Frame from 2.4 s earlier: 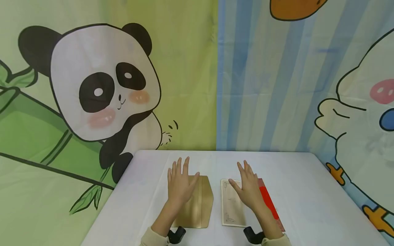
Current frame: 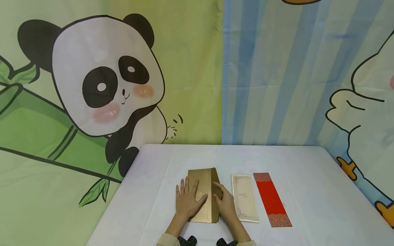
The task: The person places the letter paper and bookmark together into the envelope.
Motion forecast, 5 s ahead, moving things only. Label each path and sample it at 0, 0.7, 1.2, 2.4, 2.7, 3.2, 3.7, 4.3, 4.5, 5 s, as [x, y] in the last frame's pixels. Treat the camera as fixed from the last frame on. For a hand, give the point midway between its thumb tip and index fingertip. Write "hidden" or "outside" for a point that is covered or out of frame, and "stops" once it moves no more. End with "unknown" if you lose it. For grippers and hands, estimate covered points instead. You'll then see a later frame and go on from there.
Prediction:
right hand: [212, 189] [210, 195] [211, 195] [211, 194] [211, 194] [212, 194] [212, 194] [214, 193] [213, 196] [233, 186]

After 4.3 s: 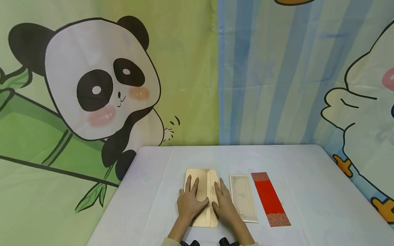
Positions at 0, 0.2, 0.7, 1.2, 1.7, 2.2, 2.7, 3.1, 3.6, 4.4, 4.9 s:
cream folded letter paper: [243, 198] [243, 198] [243, 198] [243, 198] [241, 197] [239, 195] [239, 195] [230, 197] [220, 199] [216, 202] [214, 200]
right hand: [212, 194] [211, 197] [232, 187] [241, 192] [240, 194] [239, 191] [239, 189] [230, 190] [221, 193] [218, 196] [215, 195]

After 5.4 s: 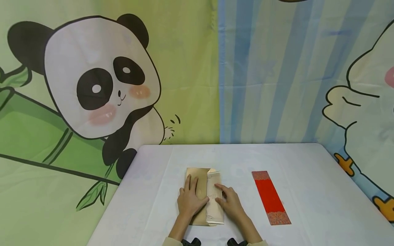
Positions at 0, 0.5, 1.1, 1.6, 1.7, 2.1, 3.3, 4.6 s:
right hand: [214, 193] [213, 197] [212, 197] [209, 198] [210, 198] [210, 199] [206, 199] [206, 199]

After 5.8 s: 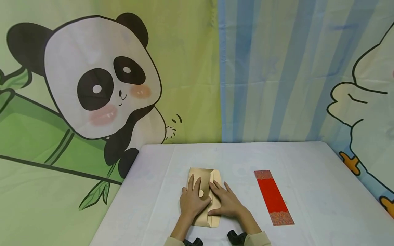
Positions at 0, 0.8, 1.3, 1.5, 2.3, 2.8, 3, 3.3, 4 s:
red bookmark: [273, 196] [273, 196] [273, 196] [271, 197] [270, 194] [273, 193] [268, 193] [253, 192] [223, 195]

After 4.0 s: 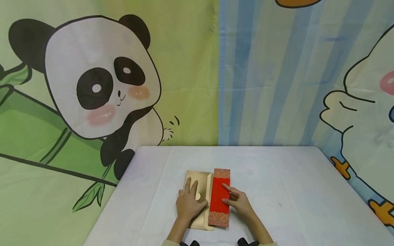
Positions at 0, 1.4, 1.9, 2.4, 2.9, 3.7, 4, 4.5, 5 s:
red bookmark: [220, 197] [213, 201] [212, 201] [210, 201] [210, 200] [208, 200] stops
right hand: [222, 193] [212, 197] [212, 198] [210, 201] [210, 201] unknown

